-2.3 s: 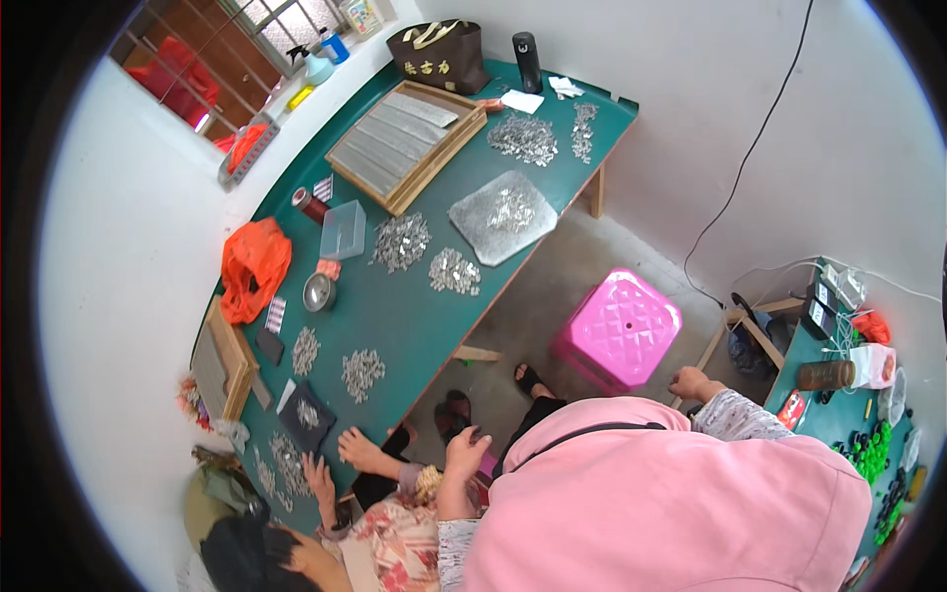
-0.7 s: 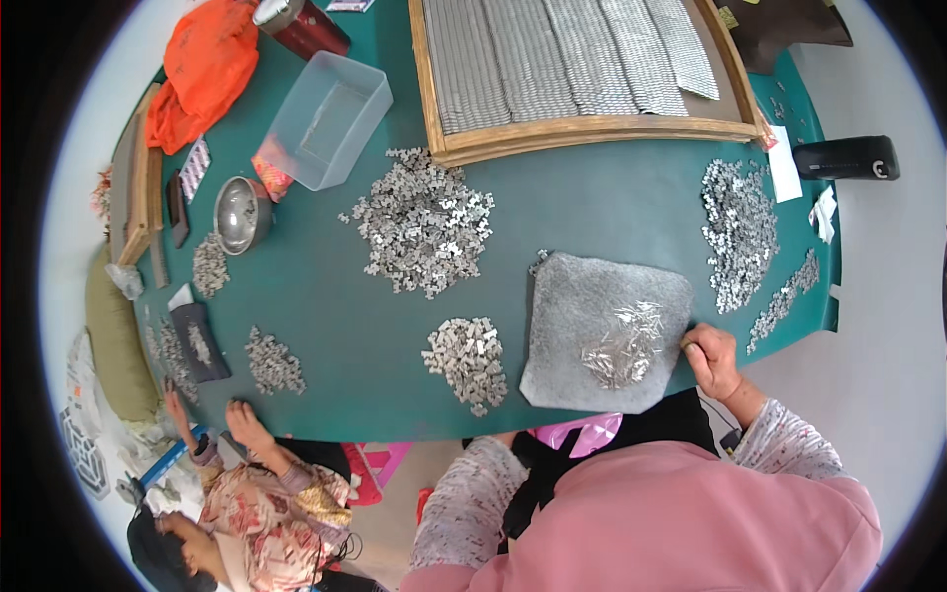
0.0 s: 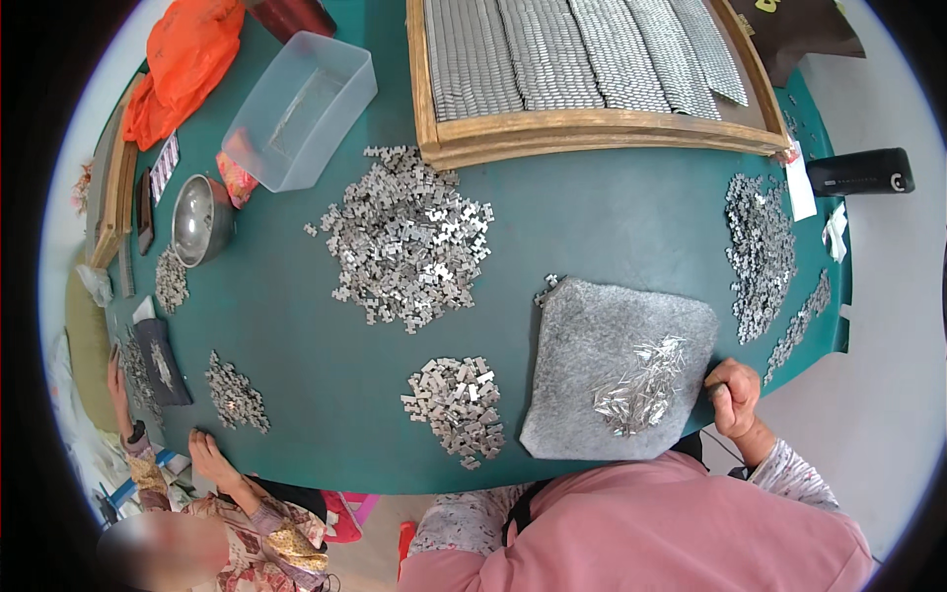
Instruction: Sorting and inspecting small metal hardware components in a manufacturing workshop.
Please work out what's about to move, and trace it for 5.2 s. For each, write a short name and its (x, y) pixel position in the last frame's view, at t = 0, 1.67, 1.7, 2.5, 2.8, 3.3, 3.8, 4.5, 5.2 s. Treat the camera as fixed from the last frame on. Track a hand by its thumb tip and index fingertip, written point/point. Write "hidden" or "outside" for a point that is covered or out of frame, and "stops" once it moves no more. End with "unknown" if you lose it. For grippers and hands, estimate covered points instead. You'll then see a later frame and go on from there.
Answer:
grey felt mat: (618, 370) (618, 370) (618, 370) (618, 370) (618, 370) (652, 409) (640, 401) (628, 405) (627, 404)
small cluster of metal links: (547, 289) (547, 289) (547, 289) (547, 289) (547, 289) (547, 289) (547, 289) (534, 263) (493, 267)
right hand: (714, 386)/(714, 384) (708, 338)/(703, 339) (708, 338)/(704, 339) (707, 359)/(717, 345) (689, 361)/(702, 343) (705, 346)/(711, 336) (557, 246)/(551, 214) (551, 280)/(538, 212) (535, 314)/(537, 265)

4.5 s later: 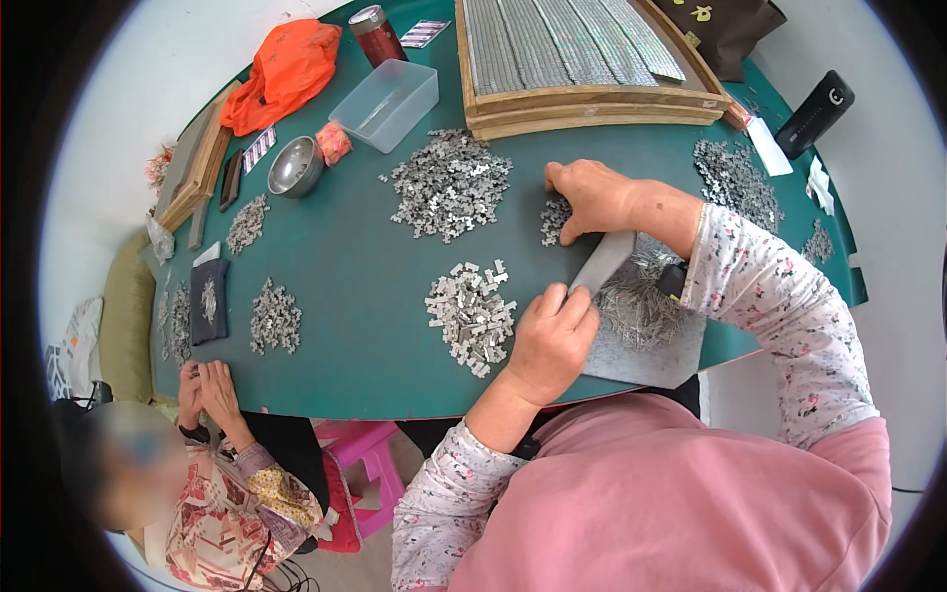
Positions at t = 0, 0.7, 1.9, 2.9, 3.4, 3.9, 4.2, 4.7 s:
grey felt mat: (636, 311) (638, 319) (619, 281) (609, 251) stops
small cluster of metal links: (555, 219) (522, 210) hidden hidden hidden hidden hidden hidden
large pile of shiny metal links: (737, 181) (737, 181) (737, 181) (737, 181) (737, 181) (737, 181) (737, 181) (702, 165)
left hand: (583, 327)/(590, 311) (580, 325)/(589, 309) (553, 291)/(562, 280) (562, 322)/(558, 285) (564, 318)/(561, 281) (553, 306)/(552, 270) (548, 307)/(546, 272) (544, 309)/(545, 277)
right hand: (570, 237)/(558, 186) (555, 257)/(557, 218) (696, 276)/(698, 259) (635, 288)/(629, 261) (625, 278)/(625, 242) (608, 281)/(608, 253) (728, 193)/(740, 165) (721, 175)/(725, 154)

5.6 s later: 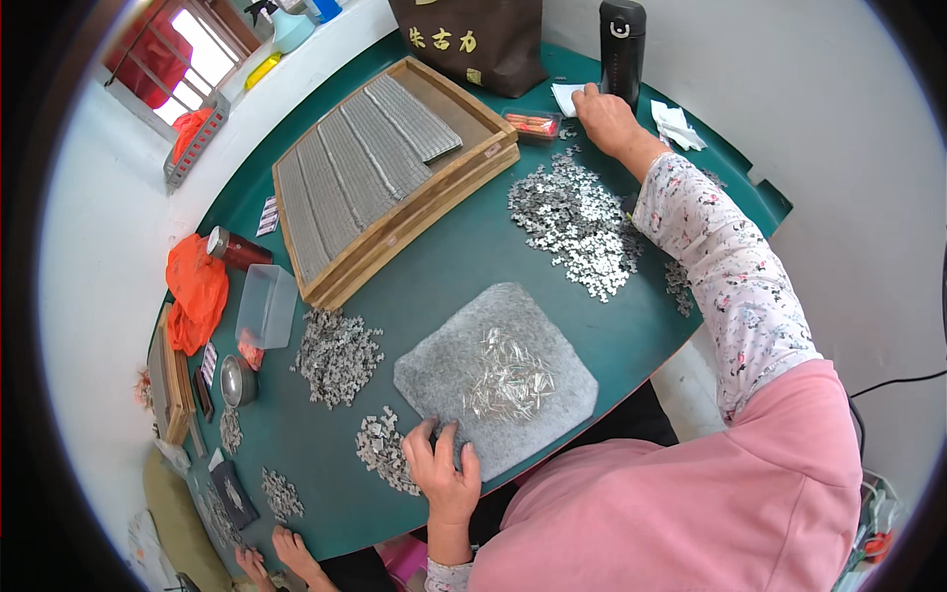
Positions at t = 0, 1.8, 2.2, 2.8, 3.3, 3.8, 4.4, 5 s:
large pile of shiny metal links: (574, 223) (581, 226) (570, 211) (560, 213) (554, 223) (563, 224) (563, 224) (553, 224)
narrow pile of metal links: (679, 281) (679, 281) (679, 281) (679, 281) (679, 281) (682, 198) (692, 183) (703, 261)
left hand: (468, 448)/(454, 426) (465, 445)/(453, 424) (460, 441)/(449, 420) (460, 433)/(447, 411) (458, 429)/(444, 409) (453, 427)/(440, 405) (454, 433)/(441, 410) (459, 439)/(446, 417)
right hand: (589, 112)/(583, 104) (528, 198)/(530, 178) (547, 238)/(544, 198) (553, 239)/(574, 203) (538, 201)/(557, 171) (653, 266)/(663, 231) (663, 235)/(664, 213) (562, 271)/(585, 222)

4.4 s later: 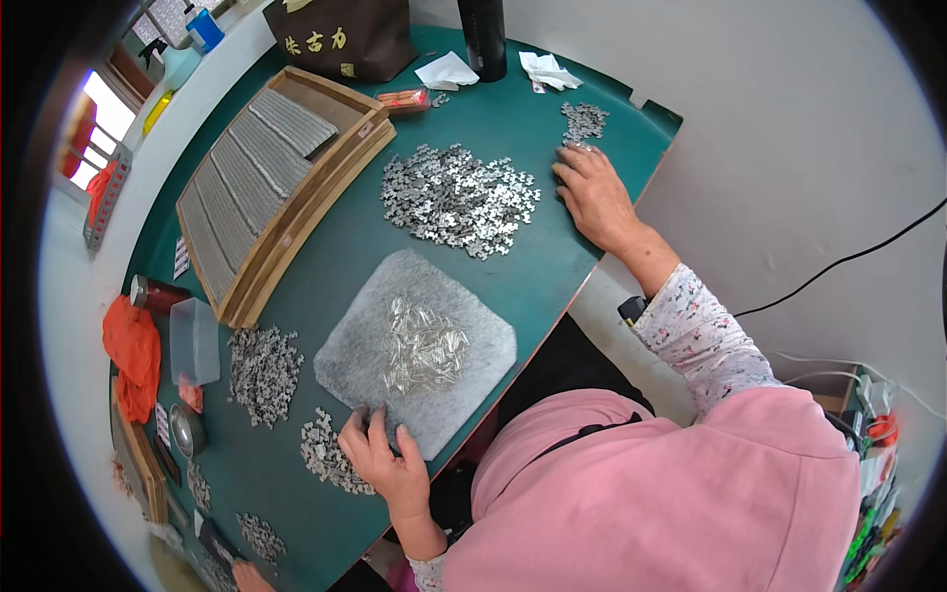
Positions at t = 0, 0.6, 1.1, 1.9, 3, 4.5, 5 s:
large pile of shiny metal links: (459, 198) (449, 199) (444, 224) (486, 230) stops
narrow pile of metal links: (582, 130) (605, 193) stops
small metal link assembly: hidden hidden hidden hidden (305, 444) (338, 472) (309, 434)
left hand: (401, 430)/(382, 410) (407, 435)/(388, 416) (422, 448)/(403, 430) (374, 475)/(333, 468) (314, 445)/(301, 444) (342, 474)/(332, 461) (314, 437)/(309, 426)
right hand: (564, 187)/(561, 166) (466, 242)/(481, 190) (481, 250)/(478, 202) (490, 345)/(459, 328) (506, 349)/(482, 334) (497, 365)/(468, 353) (384, 423)/(375, 421)

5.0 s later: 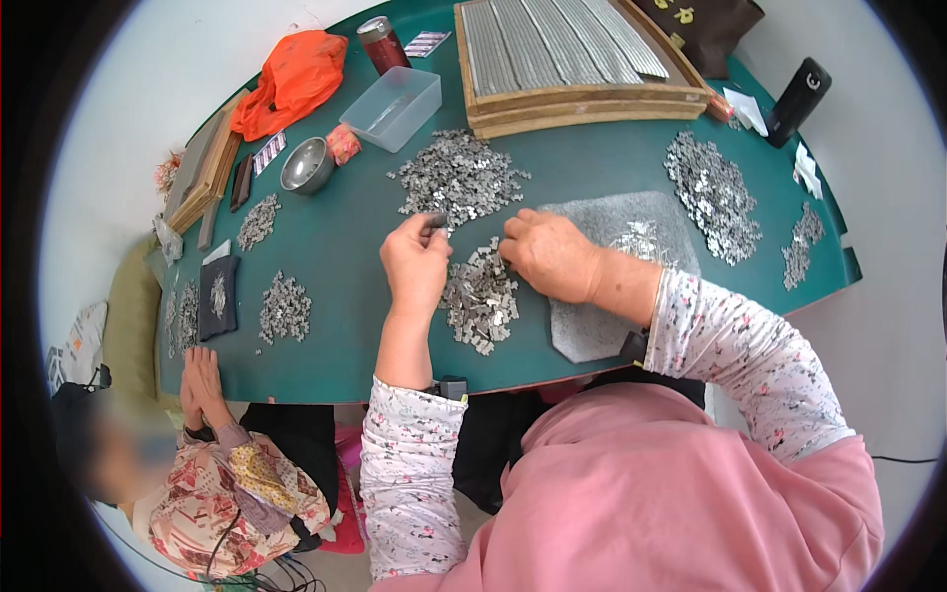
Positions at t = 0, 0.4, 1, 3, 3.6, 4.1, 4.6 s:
small metal link assembly: (436, 223) (437, 230) (487, 262) (520, 256) (526, 250) (506, 229) (498, 215)
left hand: (440, 230)/(442, 218) (444, 235)/(445, 223) (481, 268)/(496, 259) (521, 261)/(523, 252) (527, 254)/(529, 255) (506, 227)/(511, 229) (500, 215)/(500, 215)
right hand: (524, 265)/(517, 258) (523, 266)/(516, 257) (517, 285)/(506, 265) (560, 230)/(551, 219) (542, 255)/(538, 246) (519, 206)/(522, 196) (514, 208)/(508, 198)

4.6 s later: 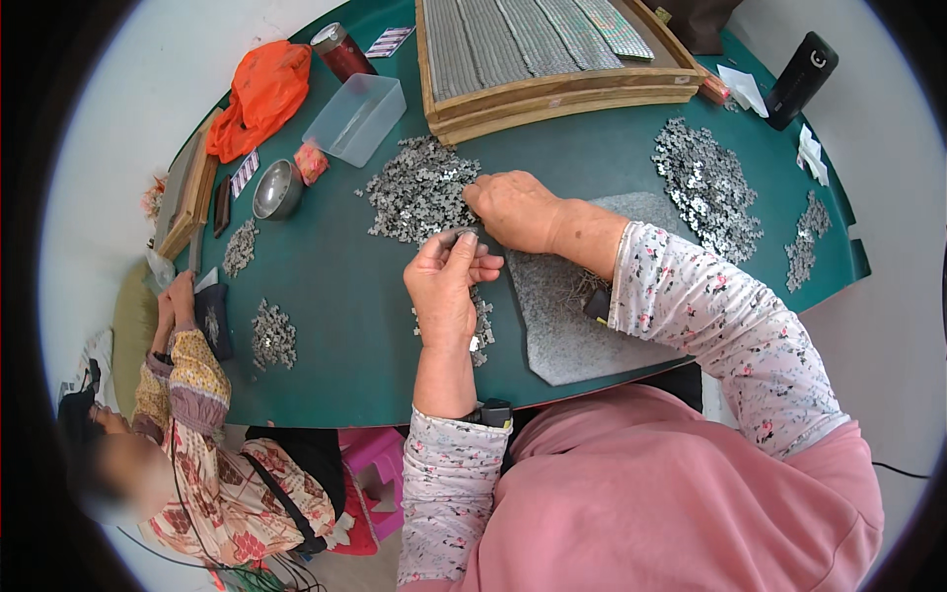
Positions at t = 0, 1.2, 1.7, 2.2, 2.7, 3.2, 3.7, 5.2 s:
small metal link assembly: (468, 232) (540, 210) (538, 215) (544, 220) (507, 208) (517, 204) (512, 213) (538, 217)
left hand: (469, 233)/(470, 232) (539, 213)/(548, 210) (535, 219)/(542, 215) (540, 220)/(550, 218) (509, 210)/(516, 211) (519, 206)/(525, 206) (520, 212)/(523, 214) (542, 222)/(546, 215)
right hand: (489, 218)/(481, 206) (563, 211)/(549, 196) (560, 212)/(548, 199) (567, 220)/(555, 207) (584, 197)/(572, 179) (577, 192)/(568, 186) (573, 245)/(573, 236) (558, 209)/(552, 195)

